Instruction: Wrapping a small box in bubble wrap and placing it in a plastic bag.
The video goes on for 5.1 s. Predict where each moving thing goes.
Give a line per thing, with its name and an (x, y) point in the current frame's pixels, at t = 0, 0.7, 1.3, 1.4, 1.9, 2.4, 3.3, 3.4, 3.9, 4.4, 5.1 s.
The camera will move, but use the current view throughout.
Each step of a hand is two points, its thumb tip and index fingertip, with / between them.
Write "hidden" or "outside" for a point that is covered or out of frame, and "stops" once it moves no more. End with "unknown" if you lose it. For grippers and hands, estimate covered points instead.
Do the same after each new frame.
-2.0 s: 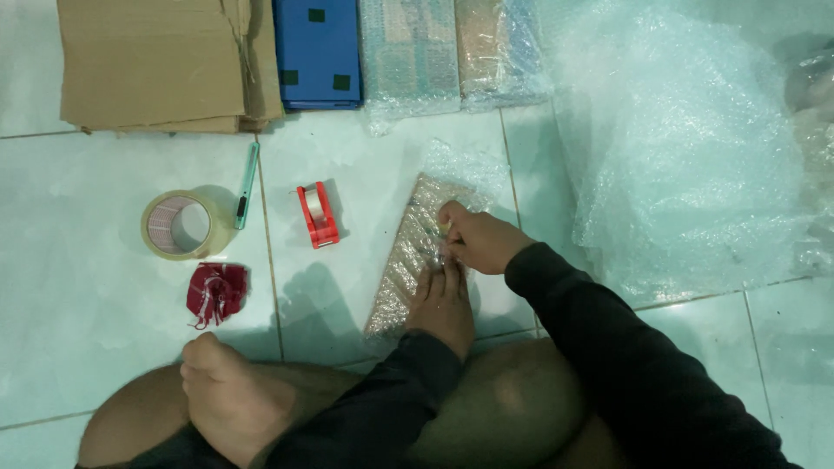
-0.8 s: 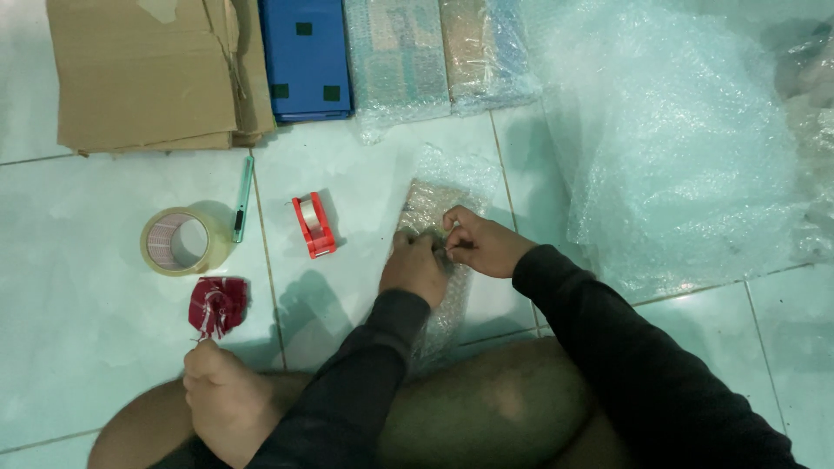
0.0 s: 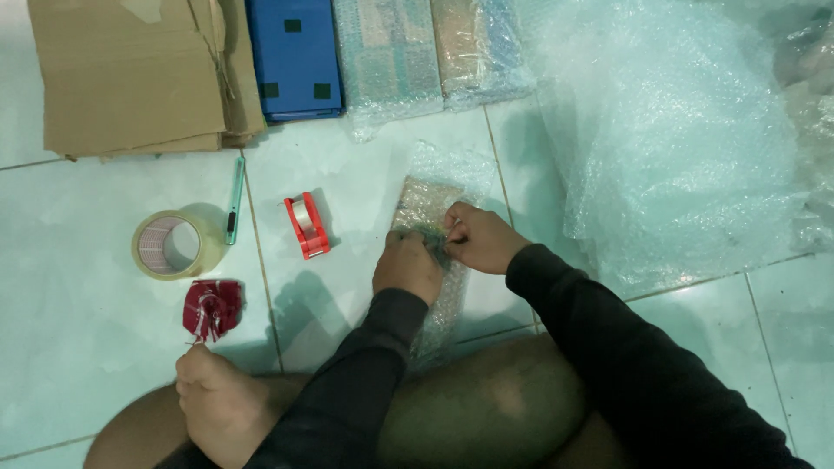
red tape dispenser: (306, 224) (306, 224) (306, 224) (306, 224) (306, 224) (306, 224) (353, 237) (354, 240) (376, 178) (373, 170) (356, 169)
left hand: (430, 253)/(422, 248) (428, 252)/(418, 248) (423, 256)/(416, 241) (421, 258)/(414, 247) (416, 254)/(408, 241) (417, 247)/(401, 234) (344, 206)/(315, 202) (342, 210)/(320, 207) (350, 176)/(342, 146) (358, 175)/(341, 142) (333, 168)/(313, 139)
right hand: (448, 254)/(450, 232) (447, 255)/(452, 241) (446, 251)/(448, 242) (445, 250)/(446, 241) (441, 251)/(460, 231) (439, 248)/(481, 225) (362, 281)/(376, 242) (370, 281)/(376, 247) (364, 232)/(382, 209) (393, 195)/(391, 217) (378, 214)/(381, 237)

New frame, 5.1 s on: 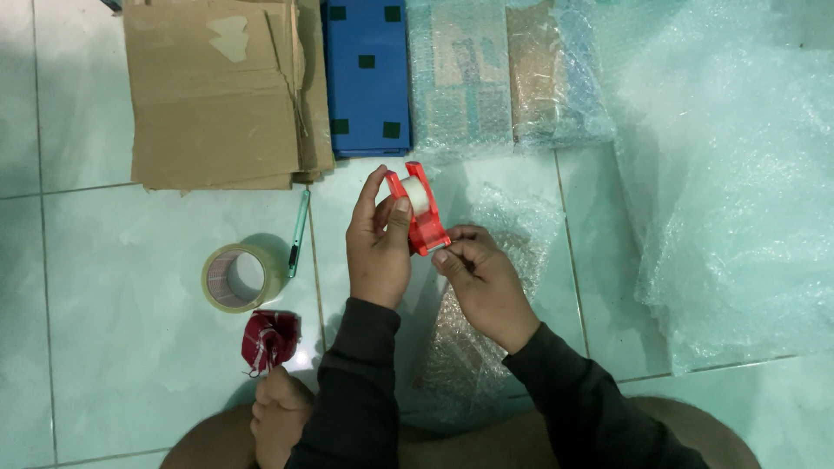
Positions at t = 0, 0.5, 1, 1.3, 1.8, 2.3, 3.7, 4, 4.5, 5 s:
small flat brown box in bubble wrap: (472, 319) (472, 319) (472, 319) (472, 319) (491, 304) (509, 288) (505, 309) (510, 316) (523, 313) (505, 299)
red tape dispenser: (418, 208) (423, 205) (379, 208) (362, 233) stops
left hand: (394, 201)/(376, 170) (403, 200)/(380, 171) (387, 206)/(341, 189) (371, 242)/(336, 232) (484, 247)/(454, 205) (479, 232)/(483, 221) (480, 259)/(467, 272) (468, 282)/(480, 270) (475, 273)/(481, 249) (461, 260)/(480, 232)
right hand: (437, 253)/(436, 274) (441, 246)/(443, 267) (463, 239)/(478, 213) (489, 219)/(490, 153) (535, 213)/(558, 136) (540, 221)/(574, 155) (532, 260)/(553, 183) (534, 285)/(557, 172) (571, 270)/(576, 136) (609, 220)/(612, 205)

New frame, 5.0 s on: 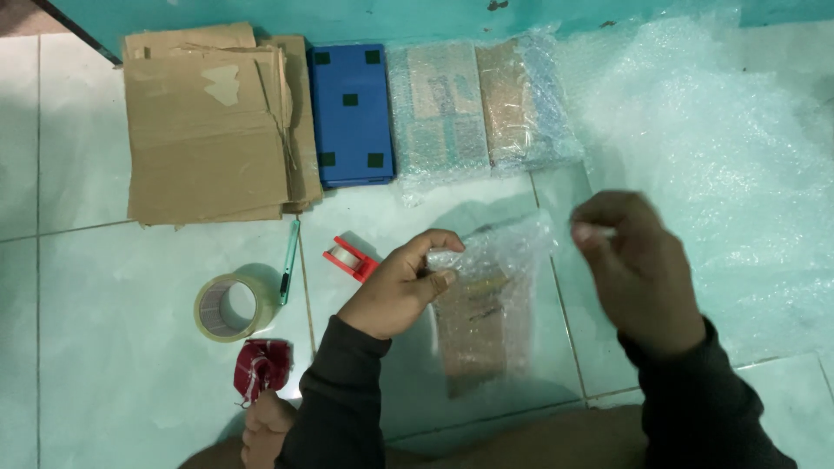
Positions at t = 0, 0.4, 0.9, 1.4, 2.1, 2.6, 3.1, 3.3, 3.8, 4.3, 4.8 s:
red tape dispenser: (351, 259) (351, 259) (351, 259) (351, 259) (351, 259) (351, 259) (351, 259) (351, 259) (365, 251) (456, 234) (446, 232)
left hand: (446, 279)/(462, 252) (442, 276)/(456, 245) (446, 277)/(460, 247) (452, 280)/(467, 253) (447, 283)/(468, 258) (442, 279)/(462, 249) (417, 270)/(406, 231) (362, 264)/(319, 219) (372, 275)/(335, 228) (454, 276)/(440, 201) (458, 273)/(432, 194)
right hand: (580, 234)/(582, 220) (485, 296)/(486, 256) (471, 284)/(505, 259) (471, 274)/(505, 254) (471, 280)/(506, 259) (463, 276)/(504, 262) (553, 231)/(576, 225) (535, 239)/(553, 230) (466, 300)/(473, 289) (468, 278)/(470, 259) (474, 264)/(466, 271)

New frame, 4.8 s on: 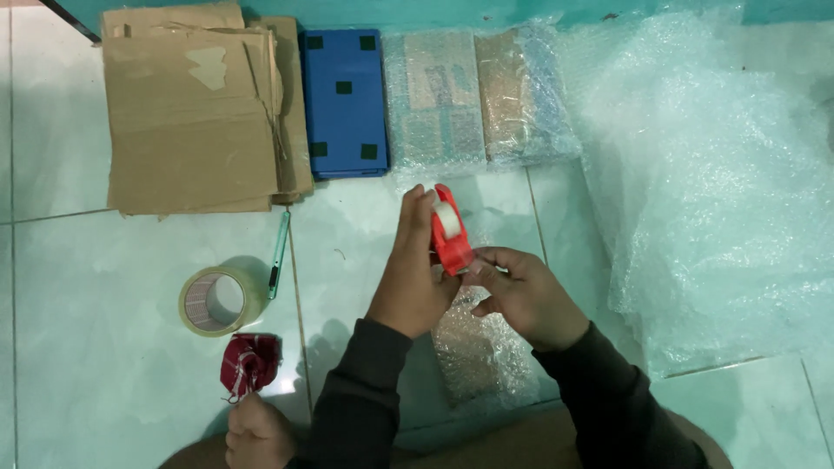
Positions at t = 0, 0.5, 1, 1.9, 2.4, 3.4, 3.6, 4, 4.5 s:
small flat brown box in bubble wrap: (474, 323) (474, 323) (474, 323) (474, 323) (477, 322) (488, 327) (496, 333) (486, 333) (480, 326)
red tape dispenser: (448, 231) (440, 228) (440, 229) (387, 222) (338, 265) stops
left hand: (456, 270)/(431, 187) (442, 267)/(417, 177) (441, 269)/(415, 183) (406, 237)/(371, 185) (439, 266)/(429, 209) (449, 266)/(435, 250) (452, 276)/(430, 225) (444, 294)/(447, 248) (445, 286)/(442, 243)
right hand: (473, 261)/(463, 268) (460, 268)/(456, 281) (459, 270)/(459, 289) (484, 259)/(486, 262) (492, 239)/(496, 186) (466, 242)/(512, 196) (461, 272)/(502, 175) (472, 276)/(496, 180) (495, 292)/(491, 287)

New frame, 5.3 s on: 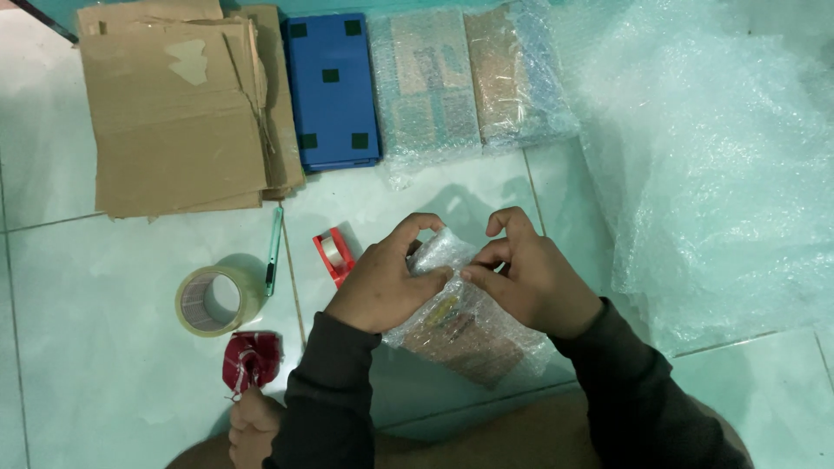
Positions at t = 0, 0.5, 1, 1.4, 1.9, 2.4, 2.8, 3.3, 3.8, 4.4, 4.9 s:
small flat brown box in bubble wrap: (467, 315) (467, 314) (464, 309) (468, 310) (453, 296) (503, 286) (487, 291) stops
red tape dispenser: (334, 257) (334, 257) (334, 257) (334, 257) (334, 257) (334, 257) (334, 257) (359, 276) (392, 279) (386, 261) (385, 263)
left hand: (442, 275)/(437, 232) (444, 278)/(440, 232) (440, 279)/(437, 230) (440, 273)/(439, 224) (395, 316)/(348, 292) (482, 403)/(448, 386) (290, 261)/(271, 259) (310, 265)/(307, 240) (367, 271)/(371, 234) (356, 239)/(357, 217) (353, 241)/(353, 219)
right hand: (472, 277)/(491, 240) (467, 274)/(484, 269) (460, 267)/(469, 245) (454, 270)/(464, 265) (558, 241)/(592, 229) (526, 316)/(565, 277) (358, 337)/(393, 275) (369, 309)/(389, 263) (398, 312)/(406, 308) (411, 294)/(415, 313) (410, 301)/(413, 315)

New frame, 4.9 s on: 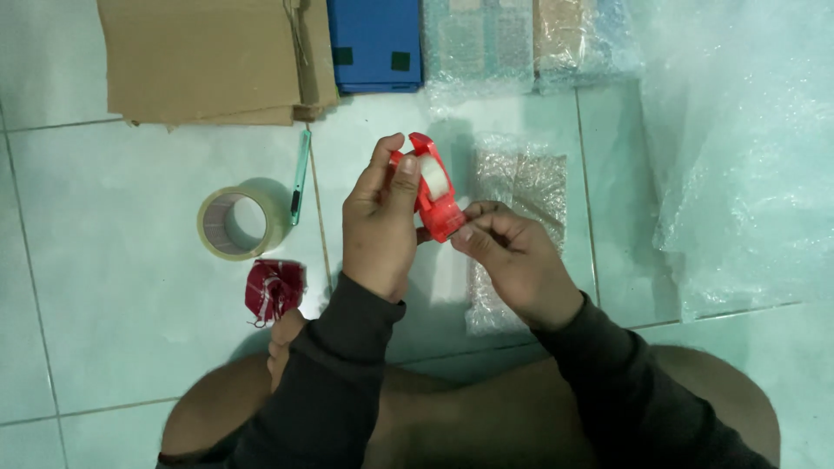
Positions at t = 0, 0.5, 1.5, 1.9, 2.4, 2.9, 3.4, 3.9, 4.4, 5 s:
small flat brown box in bubble wrap: (519, 228) (519, 228) (519, 228) (519, 228) (519, 228) (519, 228) (512, 237) (488, 259) (501, 252) (494, 259)
red tape dispenser: (431, 188) (427, 187) (425, 190) (430, 181) (422, 180) (376, 187) (369, 195) (355, 195) stops
left hand: (403, 159)/(397, 139) (392, 153)/(388, 138) (393, 154)/(385, 145) (456, 207)/(389, 137) (454, 193)/(385, 141) (386, 161)/(343, 145) (384, 180)/(346, 163) (460, 216)/(422, 149) (470, 247)/(467, 181) (460, 216)/(466, 230)
right hand: (456, 228)/(456, 243) (456, 233)/(454, 250) (452, 239)/(451, 252) (452, 235)/(457, 246) (445, 226)/(453, 232) (523, 183)/(585, 134) (520, 191)/(587, 141) (506, 255)/(530, 139) (550, 211)/(569, 135) (562, 208)/(591, 126)

